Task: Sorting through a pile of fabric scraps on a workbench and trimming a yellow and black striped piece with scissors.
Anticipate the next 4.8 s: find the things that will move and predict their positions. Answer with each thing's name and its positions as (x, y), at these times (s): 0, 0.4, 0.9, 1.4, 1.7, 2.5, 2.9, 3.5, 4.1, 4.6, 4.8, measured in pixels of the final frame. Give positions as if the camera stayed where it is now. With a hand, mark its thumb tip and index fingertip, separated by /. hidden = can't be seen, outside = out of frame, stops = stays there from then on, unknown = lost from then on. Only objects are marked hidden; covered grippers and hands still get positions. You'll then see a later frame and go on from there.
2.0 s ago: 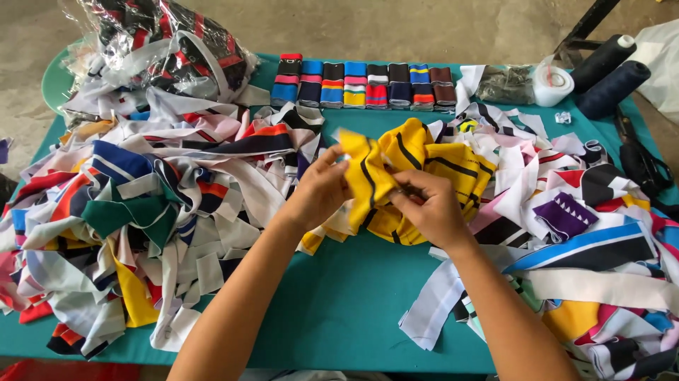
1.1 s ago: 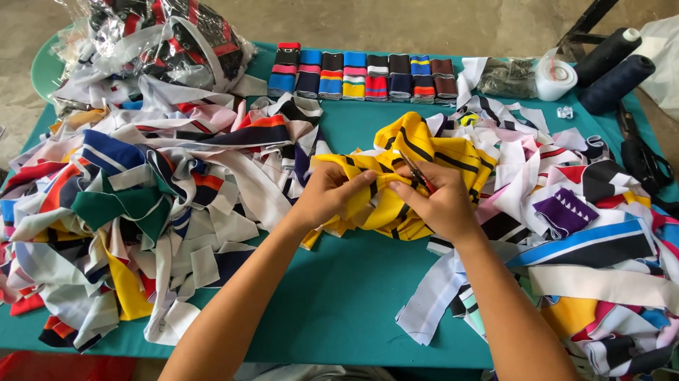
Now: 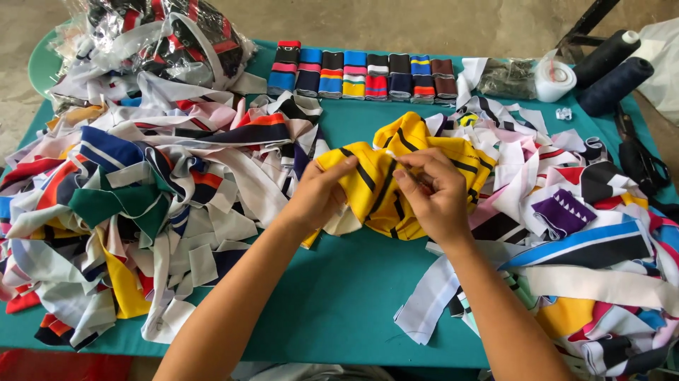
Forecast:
yellow and black striped fabric: (390, 180) (390, 169) (396, 167) (395, 168) (390, 179) (395, 166) (391, 166) (388, 170) (390, 181) stops
small red-handled thread snips: (422, 180) (405, 192) (400, 193) (397, 189) (431, 169) (389, 185) (377, 186) (380, 200) (422, 170) (422, 171) (428, 170)
left hand: (358, 157)/(364, 156) (336, 140)/(345, 147) (356, 171)/(362, 173) (333, 156)/(351, 160) (366, 166)/(364, 171) (341, 143)/(340, 149) (345, 159)/(344, 147) (364, 169)/(357, 153) (370, 185)/(368, 173) (367, 164)/(364, 168) (355, 157)/(348, 163)
right hand: (397, 167)/(396, 162) (388, 179)/(392, 163) (379, 194)/(381, 185) (369, 204)/(372, 176) (410, 173)/(405, 151) (395, 178)/(375, 191) (384, 187)/(368, 187) (377, 185)/(379, 218) (394, 180)/(391, 159) (413, 182)/(403, 159) (406, 168)/(408, 155)

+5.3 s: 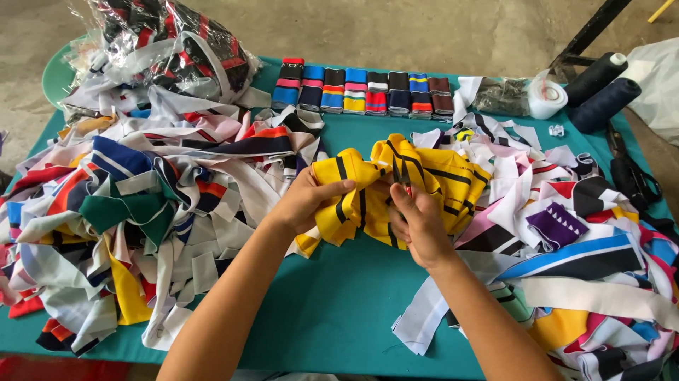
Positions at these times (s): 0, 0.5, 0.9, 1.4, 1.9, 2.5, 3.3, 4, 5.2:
yellow and black striped fabric: (386, 186) (397, 178) (402, 178) (394, 183) (394, 181) (397, 183) (390, 181) (393, 179) (399, 174)
small red-handled thread snips: (403, 180) (390, 193) (384, 198) (377, 203) (377, 199) (379, 205) (394, 208) hidden (395, 193)
left hand: (362, 181)/(359, 174) (358, 175)/(350, 170) (367, 199)/(361, 187) (346, 162)/(346, 162) (357, 172)/(356, 173) (372, 186)/(365, 177) (336, 156)/(340, 165) (373, 183)/(371, 180) (371, 183)/(364, 173)
right hand: (397, 182)/(392, 205) (384, 197)/(376, 188) (380, 213)/(371, 162) (380, 187)/(381, 222) (384, 189)/(380, 216) (380, 186)/(385, 222) (364, 208)/(383, 213) (389, 211)/(388, 207) (374, 187)/(378, 185)

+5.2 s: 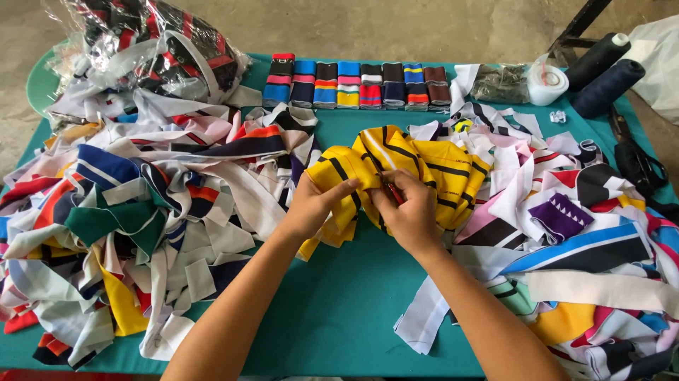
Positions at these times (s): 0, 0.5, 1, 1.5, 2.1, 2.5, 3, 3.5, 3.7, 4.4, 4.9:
small red-handled thread snips: (392, 188) (395, 184) (371, 199) (371, 194) (374, 193) (374, 194) (375, 194) (377, 198) stops
left hand: (366, 180)/(358, 170) (349, 163)/(354, 164) (354, 172)/(346, 153) (366, 187)/(358, 164) (370, 190)/(359, 163) (372, 195)/(362, 168) (370, 196)/(361, 169) (374, 204)/(367, 178) (375, 206)/(367, 179) (372, 216)/(366, 177) (372, 216)/(365, 176)
right hand: (370, 183)/(374, 181) (379, 179)/(383, 168) (380, 188)/(378, 225) (378, 179)/(371, 220) (381, 186)/(370, 213) (384, 182)/(376, 219) stops

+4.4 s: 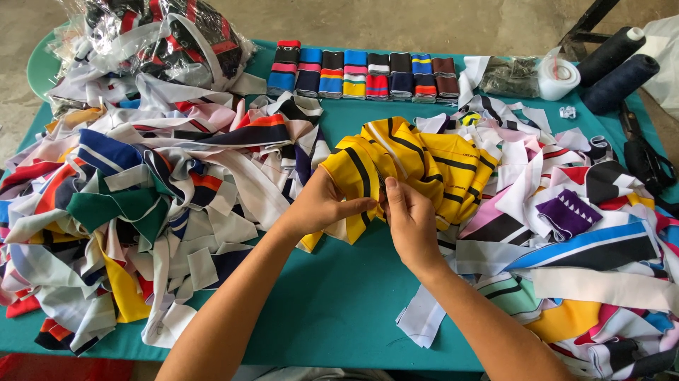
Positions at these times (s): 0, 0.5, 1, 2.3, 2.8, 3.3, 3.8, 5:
small red-handled thread snips: (383, 194) (384, 194) (385, 196) (519, 141) (437, 165) hidden hidden (376, 184)
left hand: (378, 210)/(372, 171) (378, 210)/(371, 170) (378, 217)/(373, 174) (336, 145)/(342, 142) (368, 169)/(363, 160) (354, 157)/(356, 156) (356, 158)/(360, 147) (373, 180)/(359, 148)
right hand: (392, 176)/(385, 216) (393, 176)/(385, 217) (394, 176)/(387, 215) (490, 155)/(494, 141) (421, 163)/(427, 148) (418, 151)/(439, 131) (395, 178)/(387, 198) (384, 179)/(381, 212)

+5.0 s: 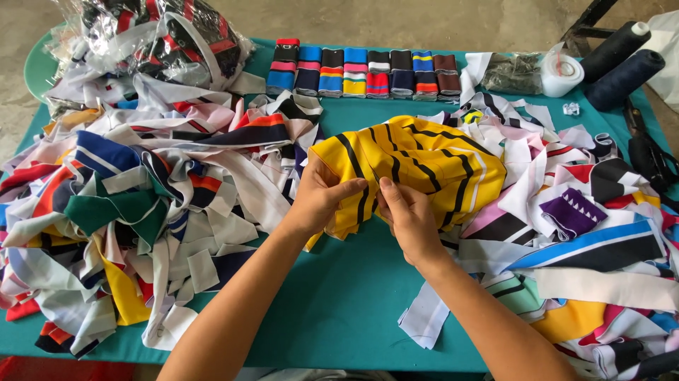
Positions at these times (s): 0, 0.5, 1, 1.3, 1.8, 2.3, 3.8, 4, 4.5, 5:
small red-handled thread snips: (379, 184) (381, 183) (383, 180) (382, 183) (386, 179) (385, 185) (390, 188) (388, 185) (394, 194) (394, 194)
left hand: (376, 181)/(361, 148) (377, 186)/(363, 153) (379, 190)/(364, 153) (375, 185)/(361, 150) (382, 196)/(369, 157) (385, 197)/(371, 158) (387, 206)/(375, 163) (383, 201)/(370, 158) (390, 215)/(381, 172) (388, 216)/(381, 170)
right hand: (387, 179)/(383, 212) (388, 176)/(387, 214) (390, 176)/(388, 212) (390, 177)/(383, 211) (394, 175)/(386, 207) (392, 175)/(387, 208) (397, 171)/(386, 204) (396, 177)/(385, 206) (400, 169)/(388, 202) (399, 171)/(391, 203)

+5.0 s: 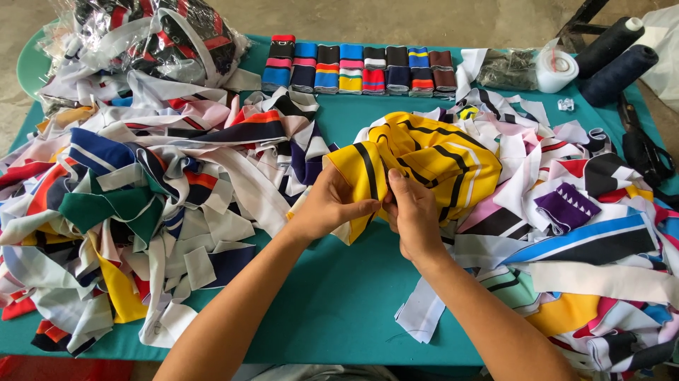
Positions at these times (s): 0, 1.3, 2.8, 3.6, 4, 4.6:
yellow and black striped fabric: (407, 161) (411, 161) (395, 175) (392, 172) (389, 168) (393, 164)
small red-handled thread snips: (389, 190) (391, 193) (446, 170) (462, 151) (469, 142) (369, 171)
left hand: (383, 213)/(375, 168) (376, 218)/(374, 179) (370, 190)/(355, 158) (331, 147)/(333, 144) (321, 132)/(332, 137) (331, 137)/(344, 147)
right hand: (393, 168)/(386, 200) (394, 168)/(387, 201) (409, 157)/(429, 163) (456, 138)/(469, 123) (450, 151)/(462, 138) (367, 175)/(372, 203)

